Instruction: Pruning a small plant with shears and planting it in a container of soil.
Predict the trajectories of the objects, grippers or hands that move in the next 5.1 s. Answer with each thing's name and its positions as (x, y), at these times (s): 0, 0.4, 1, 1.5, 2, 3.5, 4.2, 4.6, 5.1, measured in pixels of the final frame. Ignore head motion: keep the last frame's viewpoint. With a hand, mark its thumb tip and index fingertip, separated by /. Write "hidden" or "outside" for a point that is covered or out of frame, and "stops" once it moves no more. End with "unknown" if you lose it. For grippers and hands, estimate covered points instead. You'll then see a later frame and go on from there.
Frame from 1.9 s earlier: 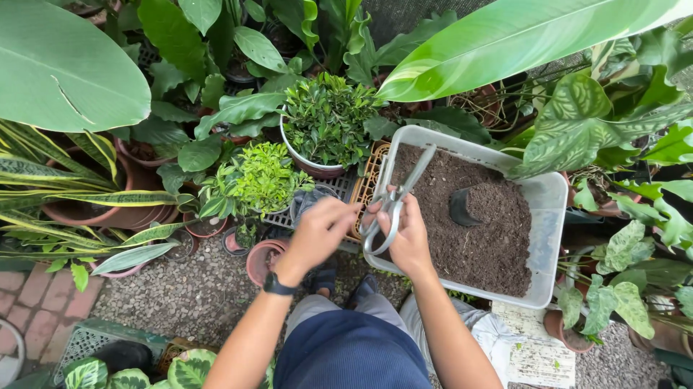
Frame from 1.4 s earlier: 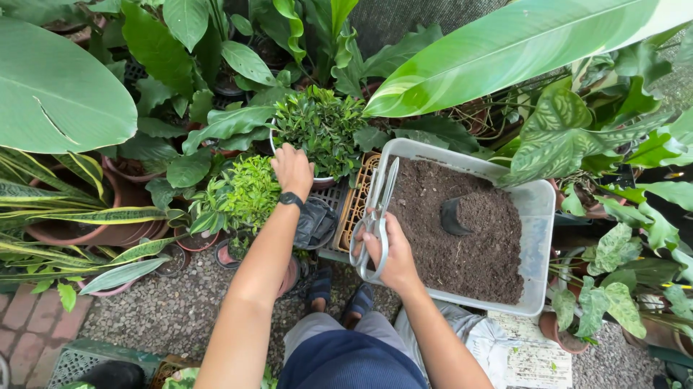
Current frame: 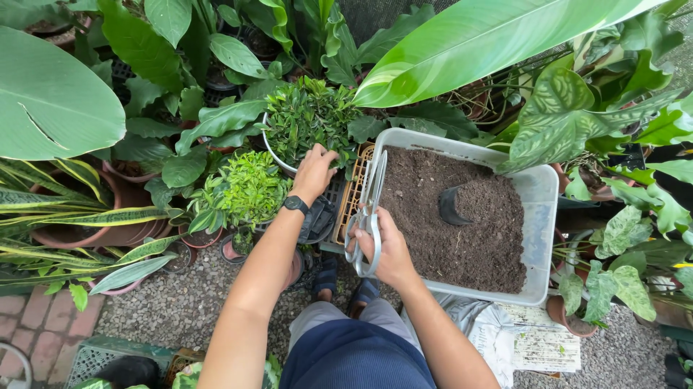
silver metal shears: (369, 213) (370, 214) (370, 215) (369, 214) (368, 215) (372, 210) (457, 245) (465, 266) (461, 264)
small leafy green plant cutting: hidden hidden hidden hidden hidden (291, 67) (426, 245) (439, 248) (444, 250)
left hand: (334, 175)/(337, 157) (314, 144)/(313, 143) (303, 128)/(302, 124) (297, 127)/(304, 125) (282, 141)/(290, 141) (301, 83)/(298, 66) (421, 233)/(425, 223) (437, 246)/(429, 199) (431, 284)/(442, 233)
right hand: (357, 234)/(360, 207) (358, 234)/(362, 208) (357, 235)/(361, 207) (357, 235)/(360, 208) (356, 235)/(360, 208) (357, 230)/(363, 205) (423, 262)/(443, 234) (429, 279)/(451, 257) (430, 274)/(455, 252)

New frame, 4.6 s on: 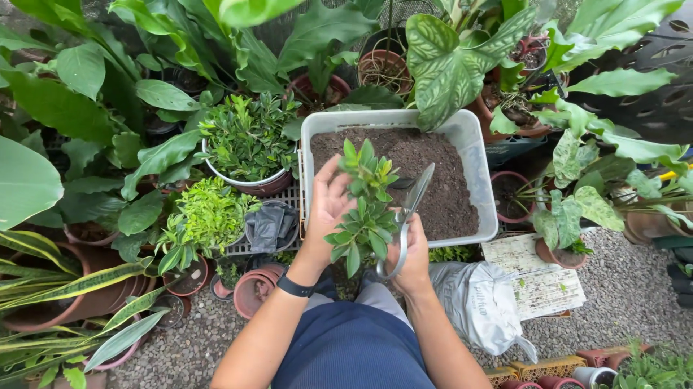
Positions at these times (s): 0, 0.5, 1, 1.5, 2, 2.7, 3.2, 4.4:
silver metal shears: (404, 218) (402, 218) (395, 221) (429, 255) (398, 241) (405, 253) (440, 282) (467, 325)
small leafy green plant cutting: (365, 205) (376, 208) (353, 208) (341, 203) (340, 199) (354, 215) (398, 245) (419, 277)
left hand: (361, 203)/(343, 165) (373, 242)/(371, 194) (345, 230)/(351, 197) (334, 229)/(332, 196) (335, 227)/(332, 194) (350, 242)/(344, 202) (390, 275)/(388, 236) (404, 307)/(408, 278)
right hand: (375, 240)/(391, 215) (378, 237)/(395, 210) (379, 237)/(395, 210) (419, 285)/(409, 237) (384, 268)/(395, 229) (391, 278)/(400, 241) (424, 308)/(434, 272) (454, 356)/(463, 312)

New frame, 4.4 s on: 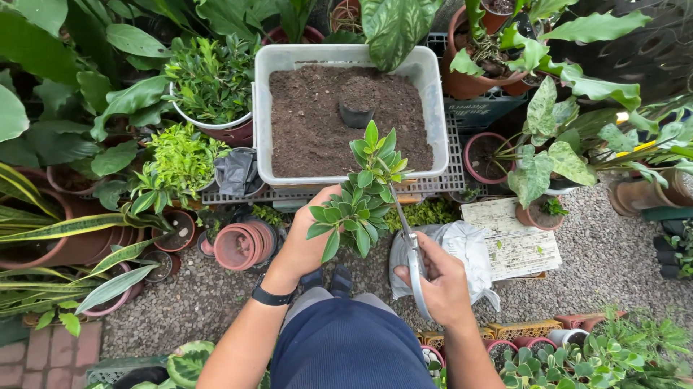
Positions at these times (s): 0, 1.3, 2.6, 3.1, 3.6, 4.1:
silver metal shears: (413, 246) (412, 265) (408, 267) (420, 256) (413, 254) (419, 256)
right hand: (398, 273)/(410, 235) (421, 292)/(390, 267) (424, 294)/(388, 273) (415, 281)/(400, 253) (396, 275)/(400, 246) (400, 278)/(408, 238)

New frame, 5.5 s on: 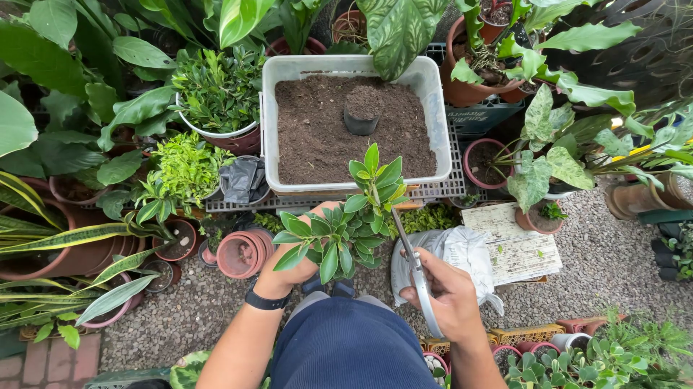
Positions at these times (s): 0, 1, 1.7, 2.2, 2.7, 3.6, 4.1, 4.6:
silver metal shears: (414, 261) (424, 263) (423, 279) (422, 263) (415, 254) (409, 250) (433, 248) (412, 265)
small leafy green plant cutting: (349, 218) (354, 217) (332, 207) (366, 221) (374, 229) (373, 232) (357, 227) (358, 235)
left hand: (344, 242)/(351, 213) (331, 222)/(341, 189) (319, 232)/(321, 196) (342, 234)/(341, 197) (354, 242)/(353, 205) (353, 248)/(357, 210) (355, 254)/(347, 207) (351, 246)/(344, 203)
right hand: (400, 295)/(408, 252) (406, 287)/(413, 249) (413, 311)/(419, 265) (405, 296)/(416, 248) (407, 275)/(420, 235) (404, 271)/(414, 235) (411, 270)/(429, 232) (397, 294)/(414, 248)

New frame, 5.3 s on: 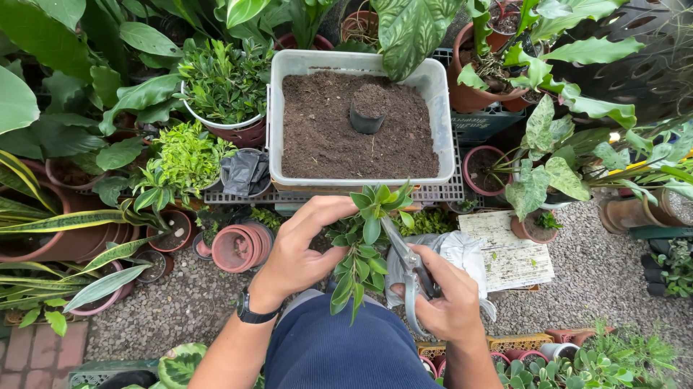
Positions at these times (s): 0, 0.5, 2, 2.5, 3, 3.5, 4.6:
silver metal shears: (410, 263) (410, 260) (414, 262) (399, 275) (398, 274) (397, 273) (406, 268)
small leafy green plant cutting: (366, 241) (365, 241) (341, 216) (350, 230) (354, 235) (353, 241) (341, 222)
left hand: (344, 244)/(352, 205) (342, 246)/(352, 206) (321, 246)/(331, 204) (340, 241)/(330, 204) (349, 241)/(335, 206) (350, 246)/(337, 206) (345, 233)/(331, 192)
right hand: (397, 284)/(414, 244) (402, 281)/(415, 242) (403, 289)/(419, 247) (390, 308)/(403, 262) (387, 306)/(403, 260) (386, 302)/(402, 259) (395, 300)/(408, 256)

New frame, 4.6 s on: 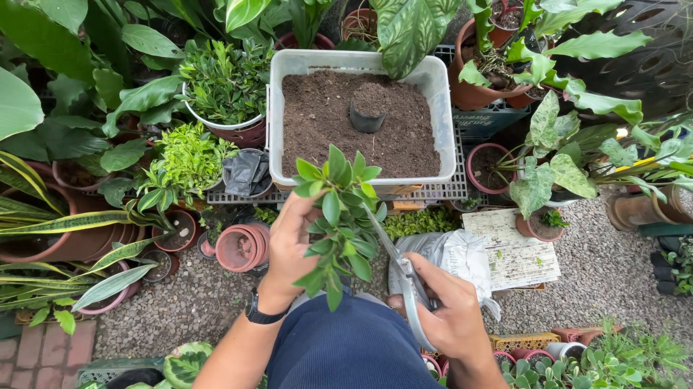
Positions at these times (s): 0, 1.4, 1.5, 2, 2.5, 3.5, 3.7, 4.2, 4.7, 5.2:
silver metal shears: (404, 268) (401, 286) (401, 286) (401, 286) (398, 286) (393, 294) (393, 295) (425, 296) (410, 284) (407, 284)
small leafy green plant cutting: (338, 221) (351, 241) (351, 241) (351, 240) (350, 240) (358, 246) (358, 249) (360, 248) (362, 250) (343, 222)
left hand: (342, 232)/(328, 192) (355, 248)/(355, 209) (354, 246)/(356, 209) (354, 249)/(352, 209) (353, 252)/(352, 210) (341, 256)/(348, 213) (340, 257)/(348, 215) (339, 255)/(347, 215) (340, 257)/(349, 215) (343, 253)/(334, 203)
right hand: (393, 300)/(406, 256) (401, 320)/(382, 276) (403, 318)/(382, 276) (401, 318)/(381, 278) (398, 318)/(379, 278) (400, 336)/(380, 294) (399, 339)/(379, 292) (429, 338)/(402, 284) (408, 321)/(394, 276) (402, 327)/(392, 275)

